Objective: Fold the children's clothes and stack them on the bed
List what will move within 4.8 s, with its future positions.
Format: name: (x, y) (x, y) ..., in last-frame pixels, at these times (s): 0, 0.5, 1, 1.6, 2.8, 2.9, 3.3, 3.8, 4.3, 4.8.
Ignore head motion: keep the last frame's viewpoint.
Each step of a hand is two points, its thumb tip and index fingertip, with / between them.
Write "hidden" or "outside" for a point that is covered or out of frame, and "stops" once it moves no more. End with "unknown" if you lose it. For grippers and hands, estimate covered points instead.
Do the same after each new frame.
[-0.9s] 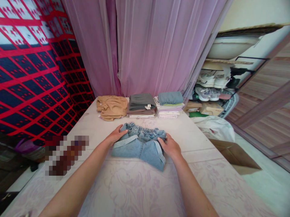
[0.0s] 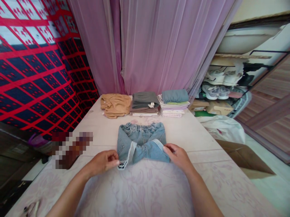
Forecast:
blue denim shorts: (142, 143) (143, 142) (142, 142) (143, 139) (142, 136) (142, 137) (142, 138) stops
left hand: (119, 162)/(117, 163) (123, 150)/(124, 150) (123, 148)/(126, 147) (145, 158)/(149, 147) (146, 151)/(148, 150) (146, 150)/(148, 150) (147, 140)/(146, 129) (148, 140)/(146, 130) (146, 138)/(144, 128) (124, 147)/(121, 140)
right hand: (165, 147)/(163, 148) (162, 152)/(160, 152) (156, 142)/(153, 142) (170, 146)/(170, 154) (152, 149)/(152, 139) (154, 148)/(152, 140) (156, 146)/(154, 139) (161, 136)/(162, 139) (159, 142)/(157, 136) (156, 141)/(155, 132)

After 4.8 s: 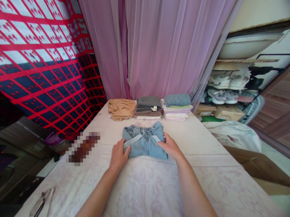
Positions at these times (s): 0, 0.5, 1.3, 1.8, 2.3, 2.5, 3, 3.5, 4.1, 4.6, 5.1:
blue denim shorts: (145, 140) (146, 141) (146, 143) (144, 141) (135, 138) (133, 139) (130, 141) (132, 141) (146, 148) stops
left hand: (128, 147)/(126, 140) (124, 148)/(125, 147) (150, 158)/(149, 145) (154, 160)/(152, 146) (126, 139)/(132, 137) (124, 141)/(125, 138) (121, 145)/(118, 135) unknown
right hand: (158, 142)/(157, 134) (161, 144)/(161, 139) (160, 143)/(162, 139) (158, 140)/(159, 134) (136, 136)/(141, 124) (124, 142)/(127, 129) (131, 137)/(131, 131) (139, 135)/(143, 128) (162, 141)/(163, 140) (156, 146)/(158, 143) (162, 147)/(163, 142)

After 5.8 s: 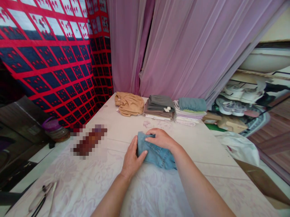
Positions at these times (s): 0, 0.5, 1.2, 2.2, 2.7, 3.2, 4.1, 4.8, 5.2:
blue denim shorts: (156, 153) (158, 155) (156, 154) (159, 154) (159, 154) (156, 154) (157, 150) (132, 129) (140, 143)
left hand: (145, 151)/(138, 137) (148, 152)/(149, 143) (145, 151)/(139, 140) (152, 157)/(150, 151) (152, 158)/(148, 150) (149, 155)/(146, 150) (147, 151)/(137, 138) (144, 144)/(149, 137) (158, 154)/(159, 148)
right hand: (146, 139)/(145, 138) (147, 142)/(146, 141) (141, 135)/(142, 134) (148, 138)/(149, 140) (147, 136)/(148, 139) (145, 141)/(143, 140) (146, 135)/(144, 133) (157, 129)/(151, 126) (162, 142)/(160, 138)

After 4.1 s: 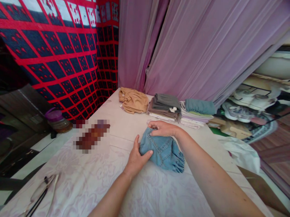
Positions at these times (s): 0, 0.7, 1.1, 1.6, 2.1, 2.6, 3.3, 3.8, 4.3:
blue denim shorts: (161, 150) (137, 127) (143, 142) (145, 147) (146, 148) (144, 148) (143, 151) stops
left hand: (150, 151)/(140, 136) (148, 143)/(154, 136) (162, 155)/(163, 148) (145, 139)/(145, 136) (148, 134)/(149, 134) (143, 133)/(145, 136) (141, 138)/(141, 140) (149, 142)/(142, 147) (145, 144)/(137, 148)
right hand: (151, 135)/(149, 132) (162, 129)/(156, 125) (165, 143)/(163, 138) (161, 146)/(161, 141) (161, 154)/(161, 143) (162, 158)/(158, 153) (157, 164)/(154, 159) (158, 170)/(155, 165) (158, 166)/(155, 162)

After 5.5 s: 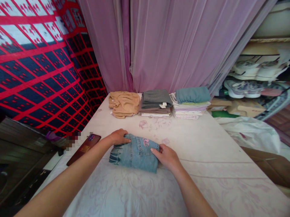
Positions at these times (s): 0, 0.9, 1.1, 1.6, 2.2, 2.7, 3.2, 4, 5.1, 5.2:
blue denim shorts: (135, 153) (144, 156) (146, 154) (146, 161) (156, 141) (162, 86) (160, 84) (158, 91) stops
tan pleated skirt: (125, 104) (125, 104) (125, 104) (125, 104) (125, 104) (125, 104) (125, 104) (124, 102) (136, 136) (135, 136)
left hand: (130, 141)/(127, 138) (150, 154)/(147, 141) (151, 154)/(146, 140) (130, 142)/(129, 135) (136, 127)/(133, 126) (145, 84)/(145, 86) (143, 87)/(144, 90) (122, 113)/(124, 108) (137, 149)/(139, 139) (122, 149)/(124, 137)
right hand: (152, 149)/(156, 151) (151, 147)/(149, 138) (151, 147)/(150, 139) (162, 146)/(162, 144) (164, 132)/(163, 133) (168, 91)/(172, 92) (161, 90)/(164, 84) (146, 140)/(142, 140) (184, 149)/(181, 147) (188, 148)/(184, 146)

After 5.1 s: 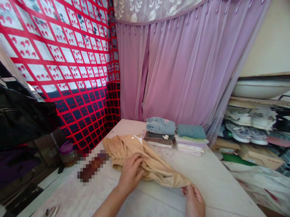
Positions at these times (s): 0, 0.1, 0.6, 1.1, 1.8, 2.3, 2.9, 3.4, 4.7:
tan pleated skirt: (141, 159) (141, 159) (143, 163) (150, 143) (172, 159) (176, 185) (176, 184) (168, 161) (153, 180)
small pink floral garment: hidden hidden hidden (142, 161) (142, 161) (142, 146) (126, 136) stops
left hand: (141, 170)/(144, 161) (127, 169)/(131, 157) (133, 153)/(135, 150) (137, 124)/(143, 122) (161, 144)/(162, 139) (138, 155)/(138, 146) (153, 164)/(153, 148) (156, 139)/(155, 135) (130, 153)/(128, 149)
right hand: (186, 182)/(184, 181) (189, 182)/(187, 182) (148, 175)/(153, 166) (175, 129)/(167, 125) (190, 123)/(185, 130) (183, 154)/(175, 158) (180, 164)/(175, 165) (191, 138)/(185, 138) (193, 171)/(190, 171)

